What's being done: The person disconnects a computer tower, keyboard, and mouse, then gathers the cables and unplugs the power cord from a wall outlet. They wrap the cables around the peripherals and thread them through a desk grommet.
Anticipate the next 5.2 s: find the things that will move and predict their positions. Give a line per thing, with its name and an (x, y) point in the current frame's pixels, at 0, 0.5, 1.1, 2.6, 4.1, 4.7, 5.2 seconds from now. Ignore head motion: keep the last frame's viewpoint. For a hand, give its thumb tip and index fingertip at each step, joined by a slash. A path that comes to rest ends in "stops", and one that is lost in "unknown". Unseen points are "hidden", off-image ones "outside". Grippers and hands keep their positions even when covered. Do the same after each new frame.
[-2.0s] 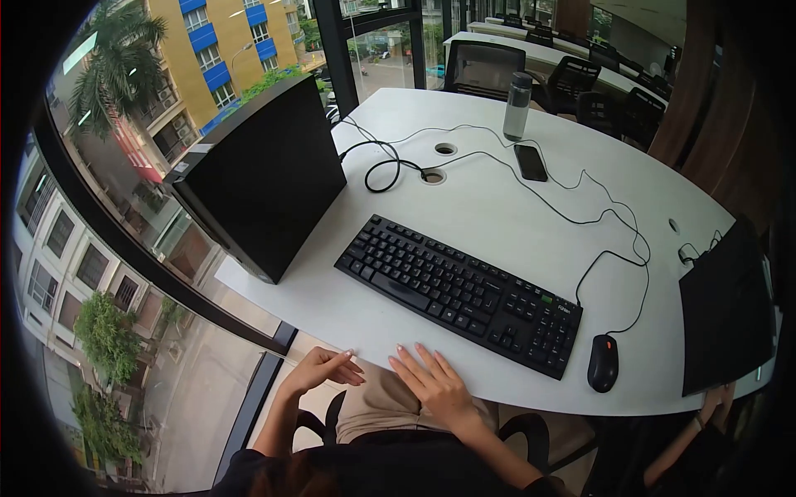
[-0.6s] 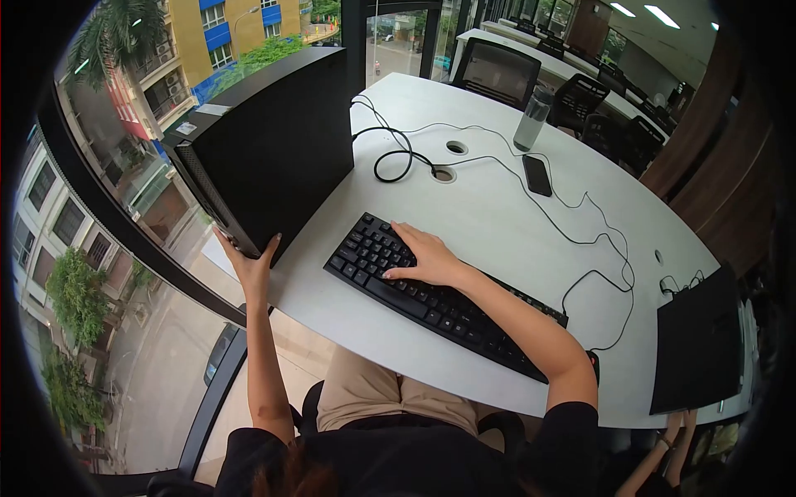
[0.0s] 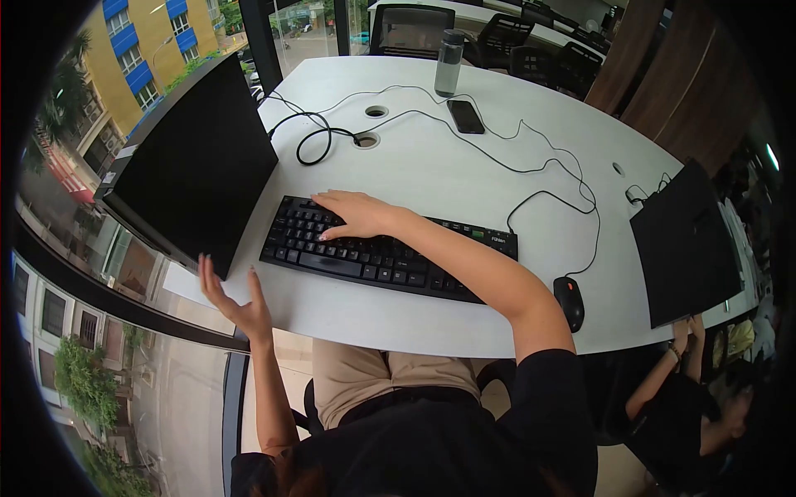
black keyboard: (388, 252) (402, 235) stops
black keyboard USB cable: (535, 170) (528, 173) (517, 125) (518, 116) (507, 106) (505, 101) (521, 114)
thin black mouse USB cable: (521, 123) (521, 123) (521, 123) (521, 123) (501, 130) (502, 132) (513, 134)
left hand: (252, 269)/(214, 258) (390, 297)/(397, 248) (397, 278)/(403, 231) (190, 147)/(178, 88) (352, 268)/(323, 225) stops
right hand: (326, 241)/(318, 197) (514, 186)/(512, 178) (513, 124)/(516, 120) (299, 254)/(285, 221) (318, 92)/(319, 87) (281, 129)/(283, 124) (386, 82)/(387, 84)

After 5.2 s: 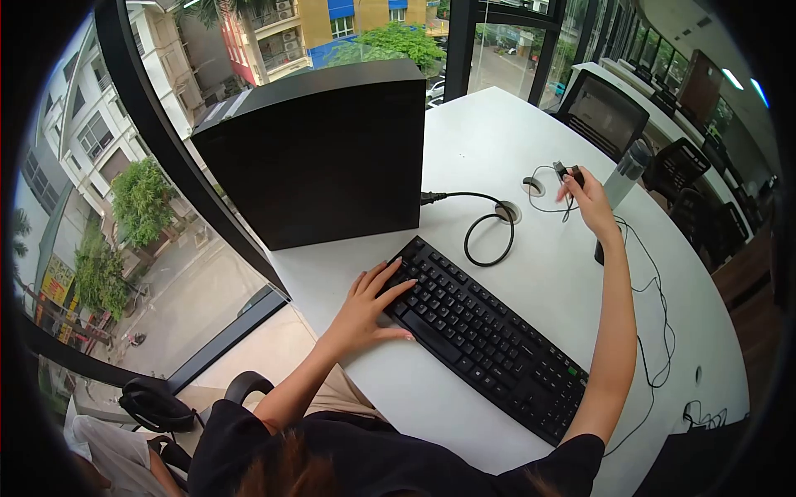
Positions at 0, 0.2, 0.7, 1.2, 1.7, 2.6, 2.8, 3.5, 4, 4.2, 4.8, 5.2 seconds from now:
black computer tower: (318, 157) (318, 157) (327, 159) (328, 153) (338, 144) (340, 138) stops
black keyboard: (485, 335) (485, 335) (485, 335) (485, 335) (485, 335) (485, 335) (485, 335) (485, 335) (485, 335) (485, 335) (496, 339) (473, 358)
black keyboard USB cable: (659, 286) (657, 291) (635, 314) (628, 294) (624, 277) (613, 394) (638, 348) (675, 338) (673, 335) (672, 340) (672, 355) (672, 355)
thin black mouse USB cable: (641, 290) (635, 296) (618, 337) (614, 328) (618, 318) (588, 408) (617, 373) (640, 326) (639, 307) (641, 308) (646, 321) (646, 321)
left hand: (413, 339)/(415, 283) (406, 335)/(404, 281) (272, 222)/(235, 195) (290, 223)/(264, 194) (319, 217)/(259, 200) (461, 257)/(418, 197) (455, 248)/(459, 255) (616, 203)/(612, 223) (609, 233)/(603, 245) (610, 253)/(589, 261) (536, 397)/(544, 340) (519, 426)/(540, 369)
right hand: (561, 176)/(561, 177) (514, 210)/(516, 201) (369, 260)/(373, 200) (367, 220)/(384, 171) (383, 189)/(404, 151) (432, 214)/(410, 220) (436, 349)/(473, 287) (490, 449)/(533, 430) (497, 444)/(538, 429) (499, 444)/(538, 428) (528, 470)/(551, 462) (562, 477)/(588, 463)

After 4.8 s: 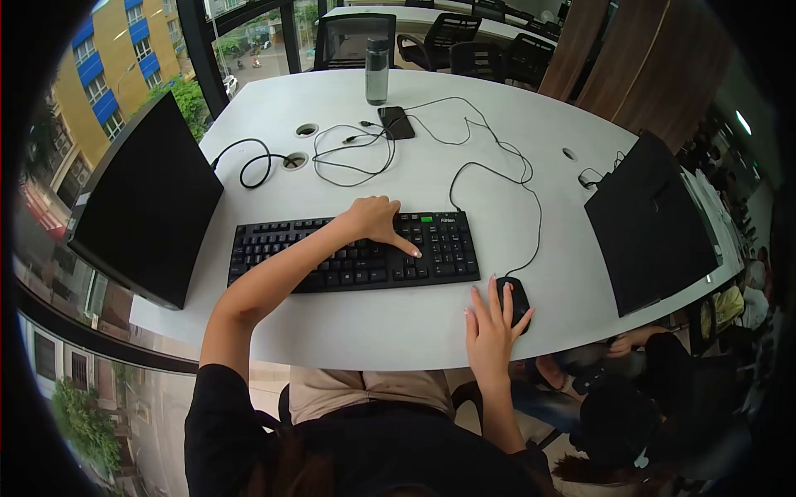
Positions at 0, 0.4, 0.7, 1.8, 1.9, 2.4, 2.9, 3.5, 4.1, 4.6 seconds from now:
black keyboard: (354, 252) (340, 272) (338, 326) (246, 298) (236, 301) (268, 355) (300, 368) (207, 287) (236, 323) (286, 371)
black keyboard USB cable: (498, 139) (498, 139) (498, 139) (432, 295) (430, 287) (392, 178) (406, 182) (379, 214) (355, 213) (344, 213)
left hand: (413, 259)/(384, 220) (408, 283)/(382, 233) (394, 353)/(360, 291) (249, 303)/(195, 276) (244, 298)/(193, 277) (292, 363)/(244, 322) (311, 397)/(269, 341) (190, 304)/(140, 281) (244, 320)/(193, 301) (307, 382)/(268, 333)
right hand: (468, 313)/(479, 292) (510, 297)/(517, 269) (484, 285)/(516, 233) (381, 334)/(379, 322) (385, 328)/(386, 318) (324, 303)/(318, 283) (322, 315)/(311, 301) (302, 302)/(303, 295) (317, 295)/(313, 285) (319, 334)/(301, 314)

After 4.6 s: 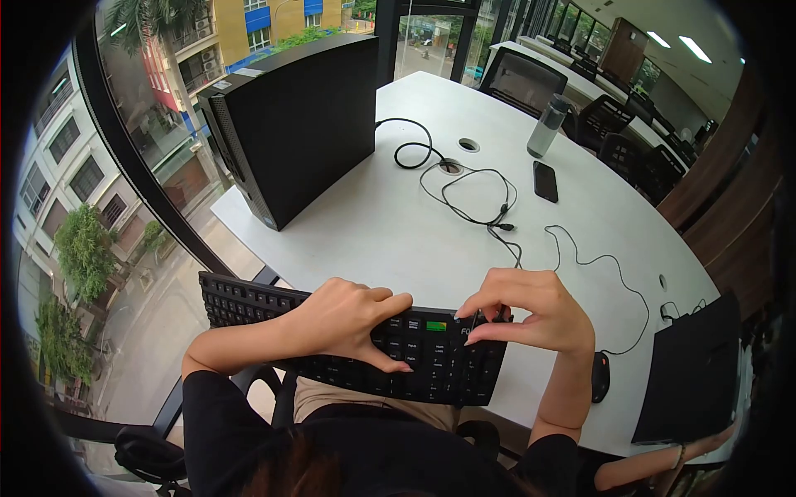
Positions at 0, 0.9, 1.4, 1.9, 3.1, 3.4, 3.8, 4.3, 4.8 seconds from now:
black keyboard: (354, 344) (369, 282) (280, 235) (306, 290) (360, 370) (337, 290) (240, 289) (202, 341) (264, 425)
black keyboard USB cable: (504, 242) (501, 229) (436, 265) (475, 291) (455, 343) (365, 262) (352, 321) (330, 312) (338, 355)
left hand: (405, 371)/(394, 308) (364, 311)/(331, 236) (287, 223)/(242, 184) (344, 300)/(305, 250) (375, 389)/(367, 319) (319, 328)/(276, 249) (242, 303)/(189, 261) (212, 337)/(167, 314) (304, 422)/(257, 381)
right hand: (471, 337)/(466, 312) (442, 296)/(444, 289) (447, 292)/(443, 278) (482, 303)/(485, 284) (451, 303)/(444, 302) (423, 317)/(418, 306) (407, 379)/(391, 363) (391, 356)/(402, 344) (312, 372)/(298, 345)

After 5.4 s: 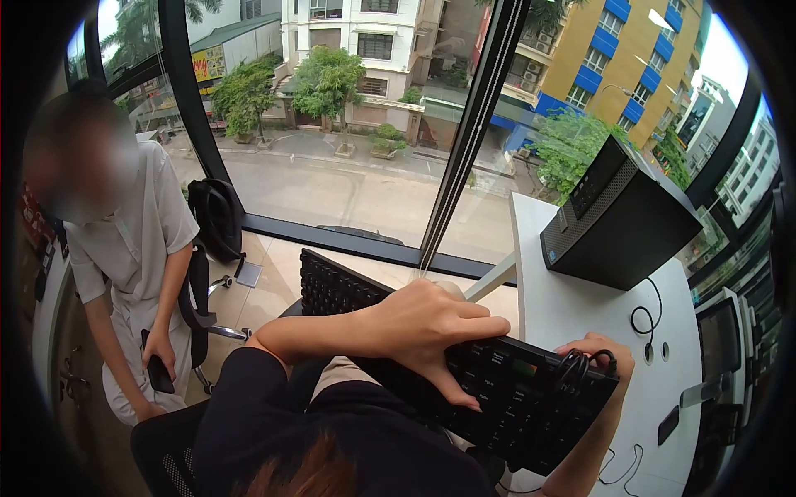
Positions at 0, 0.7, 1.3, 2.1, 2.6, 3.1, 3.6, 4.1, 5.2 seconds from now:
black keyboard: (454, 370) (429, 284) (473, 343) (500, 313) (508, 300) (495, 298) (491, 298) (495, 286) (516, 293)
black keyboard USB cable: (566, 391) (544, 266) (533, 343) (564, 329) (559, 318) (556, 314) (567, 328) (573, 352) (603, 356)
thin black mouse USB cable: (609, 478) (609, 478) (609, 478) (609, 478) (635, 426) (606, 395) (703, 426) (700, 450) (637, 432)
left hand: (469, 398)/(492, 329) (460, 299)/(437, 226) (487, 368)/(499, 312) (538, 333)/(533, 292) (543, 311)/(538, 274) (539, 304)/(530, 269) (545, 315)/(538, 276) (547, 327)/(551, 291) (559, 311)/(567, 277)
right hand: (567, 357)/(562, 352) (554, 372)/(562, 353) (515, 423)/(531, 407) (554, 375)/(573, 364) (570, 377)/(590, 352) (596, 384)/(601, 379) (699, 441)/(699, 439) unknown

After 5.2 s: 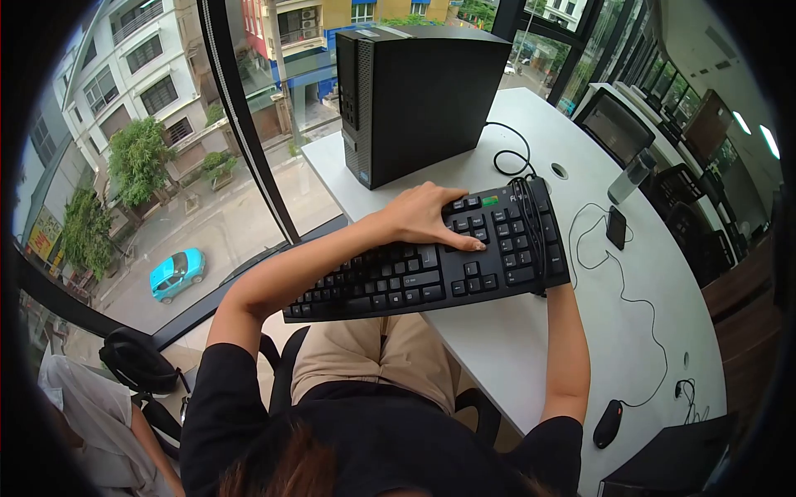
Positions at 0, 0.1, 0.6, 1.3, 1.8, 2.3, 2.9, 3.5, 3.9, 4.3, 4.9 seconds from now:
black keyboard: (425, 257) (427, 262) (419, 281) (493, 322) (508, 312) (509, 305) (514, 299) stops
black mouse with orange wheel: (608, 424) (608, 424) (608, 424) (608, 424) (608, 424) (615, 421) (624, 418) (618, 316) (510, 291) (492, 291) (490, 329)
black keyboard USB cable: (535, 236) (535, 230) (538, 283) (560, 394) (575, 388) (586, 368) stops
thin black mouse USB cable: (603, 257) (603, 257) (603, 257) (603, 257) (603, 257) (603, 257) (603, 257) (593, 257) (597, 274) (606, 282) (600, 292)
left hand: (475, 251)/(459, 207) (476, 253)/(456, 208) (496, 302)/(479, 252) (540, 382)/(553, 345) (552, 378)/(565, 344) (555, 368)/(578, 334) (496, 364)/(514, 327) (537, 349)/(557, 324) (504, 328)/(510, 285) (480, 303)/(495, 273) (505, 340)/(514, 318)
right hand: (515, 223)/(501, 218) (511, 246)/(502, 234) (529, 364)/(530, 367) (518, 442)/(523, 451) (532, 443)/(542, 443) (597, 419)/(610, 407) (619, 416)/(640, 409) (608, 347)/(650, 302) (506, 366)/(546, 296) (519, 333)/(521, 293) (533, 352)/(538, 348)

